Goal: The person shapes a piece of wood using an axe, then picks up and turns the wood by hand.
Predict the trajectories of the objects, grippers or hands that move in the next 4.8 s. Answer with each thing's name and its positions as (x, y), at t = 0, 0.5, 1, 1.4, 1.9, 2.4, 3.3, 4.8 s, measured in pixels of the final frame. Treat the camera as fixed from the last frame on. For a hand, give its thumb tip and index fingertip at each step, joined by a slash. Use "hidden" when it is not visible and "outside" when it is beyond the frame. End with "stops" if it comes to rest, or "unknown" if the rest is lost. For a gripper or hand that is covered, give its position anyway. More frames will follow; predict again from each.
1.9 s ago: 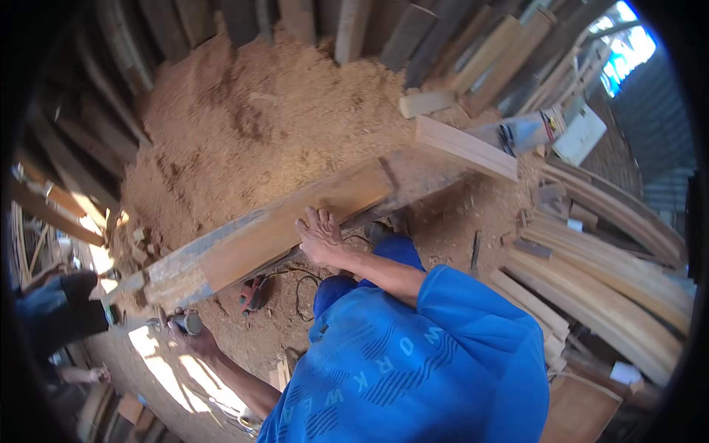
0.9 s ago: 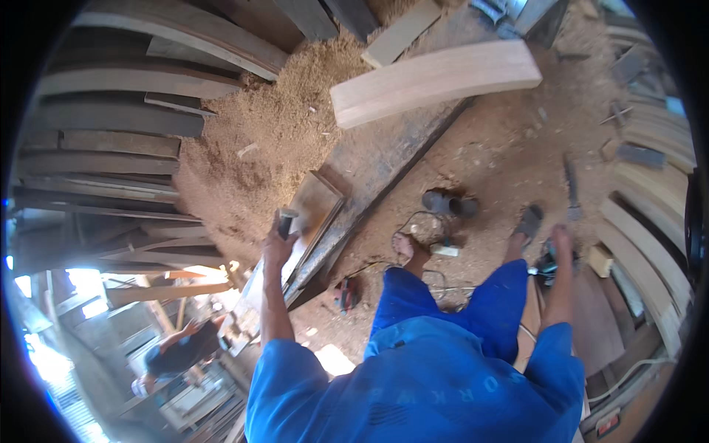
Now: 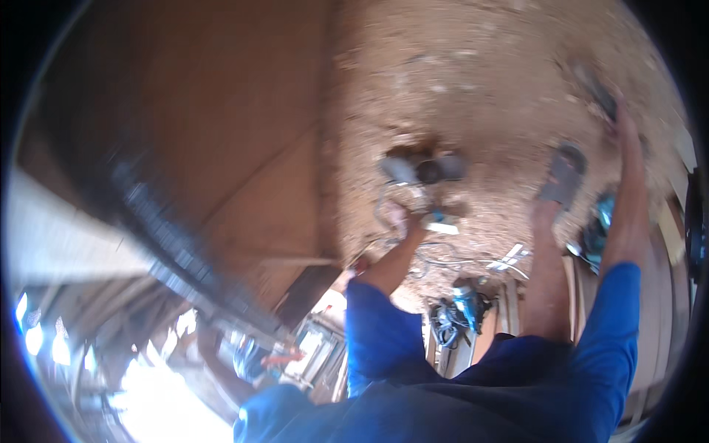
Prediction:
dark-handled axe: (598, 93) (582, 222) (264, 375) (252, 278) (252, 277) (174, 358) (108, 431) (126, 361)
chisel with frayed wooden handle: (220, 288) (217, 284) (290, 327) (323, 369) (247, 386) (146, 335) (151, 294) (159, 299)
left hand: (220, 310)/(215, 297) (240, 301)/(216, 271) (298, 345)/(298, 323) (333, 384)/(338, 377) (245, 384)/(251, 379) (147, 332)/(141, 330) (140, 285)/(142, 285) (152, 292)/(144, 285)
right hand: (618, 99)/(617, 104) (581, 224)/(580, 222) (306, 394)/(308, 390) (295, 313)/(302, 292) (285, 307)/(287, 280) (207, 383)/(206, 366) (122, 417)/(105, 409) (142, 373)/(130, 361)

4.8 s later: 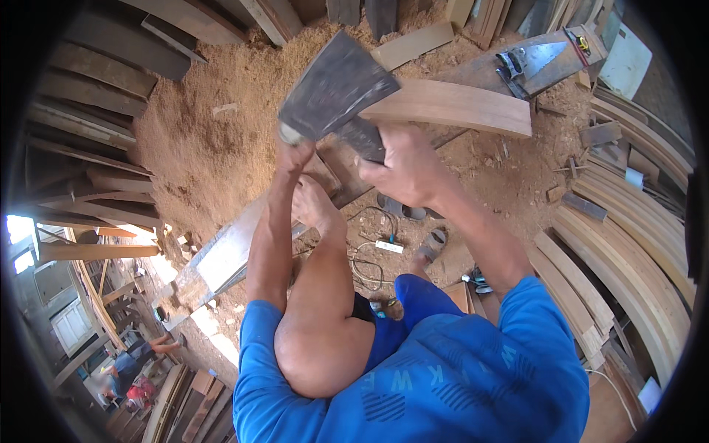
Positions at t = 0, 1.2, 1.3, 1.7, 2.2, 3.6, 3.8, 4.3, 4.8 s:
dark-handled axe: (360, 131) (348, 151) (352, 146) (514, 97) (372, 127) (596, 121) (411, 133) (511, 107) (428, 129)
chisel with frayed wooden handle: (292, 135) (308, 166) (309, 158) (307, 148) (322, 155) (323, 152) (333, 157) (325, 173) (316, 159)
left hand: (313, 125)/(308, 112) (333, 154)/(326, 136) (336, 147)/(326, 127) (326, 138)/(318, 137) (341, 146)/(334, 141) (345, 145)/(335, 142) (354, 149)/(345, 146) (345, 162)/(337, 161) (339, 145)/(330, 146)
right hand: (362, 159)/(370, 138) (368, 163)/(371, 151) (375, 172)/(379, 158) (442, 113)/(448, 109) (381, 157)/(391, 141) (519, 97)/(530, 101) (386, 153)/(395, 139) (412, 131)/(436, 110) (415, 166)/(420, 143)

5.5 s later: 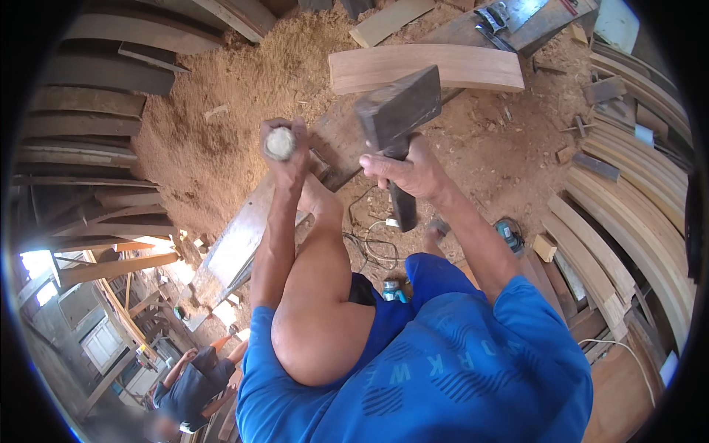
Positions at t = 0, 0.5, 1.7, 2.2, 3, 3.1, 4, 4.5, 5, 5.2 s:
dark-handled axe: (397, 142) (404, 166) (420, 174) (434, 163) (403, 135) (415, 136) (379, 93) (449, 83) (333, 121) (330, 75)
chisel with frayed wooden handle: (282, 145) (392, 203) (405, 219) (409, 201) (285, 110) (287, 111) (289, 129) (301, 111) (291, 146) (279, 139)
left hand: (312, 127)/(300, 127) (314, 206)/(288, 159) (261, 208)/(243, 199) (265, 215)/(254, 195) (315, 92)/(303, 97) (316, 93)/(303, 98) (317, 113)/(308, 114) (327, 100)/(317, 101) (316, 119)/(310, 113) (307, 123)/(302, 116)
right hand: (366, 162)/(372, 159) (385, 176)/(384, 171) (400, 182)/(404, 177) (411, 161)/(409, 159) (370, 149)/(382, 149) (383, 143)/(390, 138) (314, 104)/(321, 89) (379, 97)/(393, 92) (346, 132)/(351, 111) (303, 101)/(314, 67)

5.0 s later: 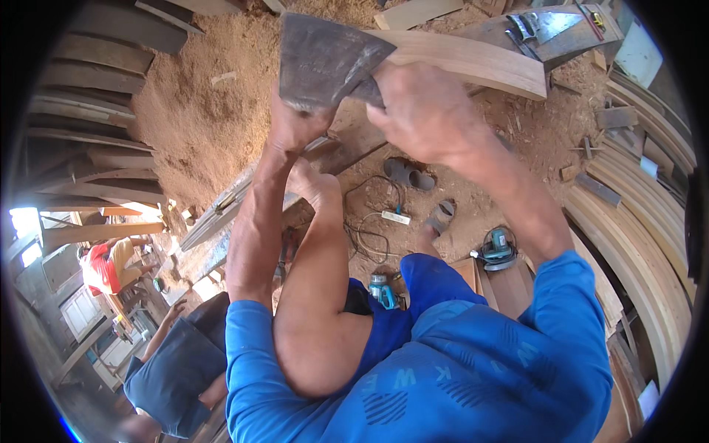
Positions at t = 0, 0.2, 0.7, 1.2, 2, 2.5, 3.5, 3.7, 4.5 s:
dark-handled axe: (360, 86) (381, 23) (354, 37) (340, 90) (456, 56) (367, 95) (420, 137) (429, 132) (419, 101)
chisel with frayed wooden handle: (305, 111) (294, 100) (294, 105) (293, 125) (298, 85) (289, 117) (366, 119) (374, 115) (311, 77)
long brown wooden board: (240, 195) (240, 195) (240, 195) (240, 195) (240, 195) (240, 195) (250, 182) stops
left hand: (338, 85)/(332, 78) (328, 87)/(323, 79) (325, 95)/(318, 84) (326, 100)/(316, 91) (335, 68)/(320, 73) (314, 95)/(300, 85) (319, 144)/(315, 119) (320, 140)/(305, 117) (332, 50)/(321, 54)
right hand: (373, 100)/(381, 79) (346, 43)/(362, 13) (325, 70)/(341, 35) (353, 104)/(366, 82) (411, 92)/(409, 60) (359, 119)/(365, 97) (392, 154)/(393, 135) (400, 150)/(403, 135) (381, 104)/(388, 98)

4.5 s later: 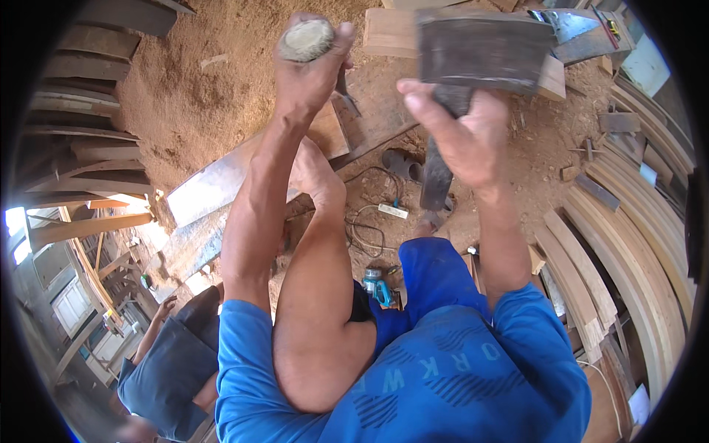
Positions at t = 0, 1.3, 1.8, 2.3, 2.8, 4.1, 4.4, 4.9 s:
dark-handled axe: (456, 100) (389, 60) (649, 92) (448, 34) (456, 13) (663, 115) (396, 77) (379, 72)
chisel with frayed wooden handle: (321, 60) (316, 89) (320, 73) (330, 82) (318, 89) (326, 74) (335, 88) (312, 98)
left hand: (350, 29)/(334, 33) (346, 84)/(334, 75) (348, 71)/(337, 64) (357, 84)/(348, 75) (347, 88)/(337, 80) (357, 74)/(344, 68) (367, 82)/(356, 73) (345, 88)/(334, 83)
right hand: (413, 99)/(418, 92) (378, 72)/(401, 60) unknown

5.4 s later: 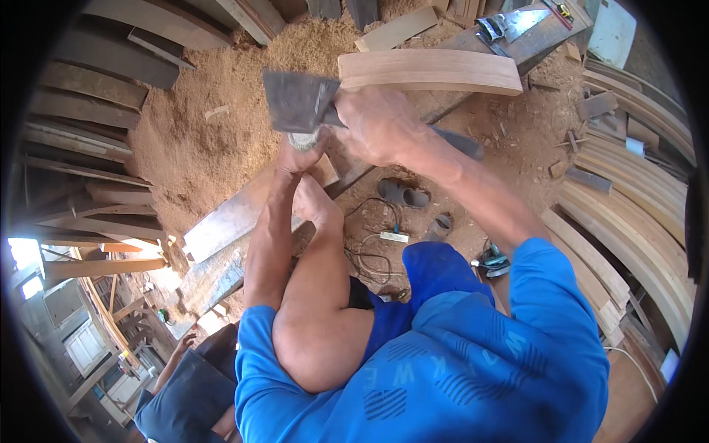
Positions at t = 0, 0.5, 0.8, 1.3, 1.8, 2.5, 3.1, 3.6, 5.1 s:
dark-handled axe: (332, 114) (327, 104) (342, 129) (496, 53) (428, 70) (351, 131) (333, 119) (564, 64) (363, 97)
chisel with frayed wooden handle: (302, 141) (303, 142) (306, 158) (312, 124) (323, 121) (310, 150) (309, 152) (314, 125) (313, 150)
left hand: (329, 133)/(320, 112) (325, 130)/(318, 123) (334, 143)/(326, 120) (336, 116)/(326, 114) (343, 119)/(333, 111) (340, 134)/(331, 128) (333, 146)/(329, 140) (340, 118)/(327, 116) (336, 146)/(327, 141)
right hand: (342, 131)/(343, 106) (332, 121)/(335, 104) (343, 143)/(353, 133) (427, 43)/(431, 56) (372, 73)/(372, 63) (364, 141)/(367, 128) (337, 141)/(349, 130) (512, 20)/(513, 41) (340, 127)/(348, 113)

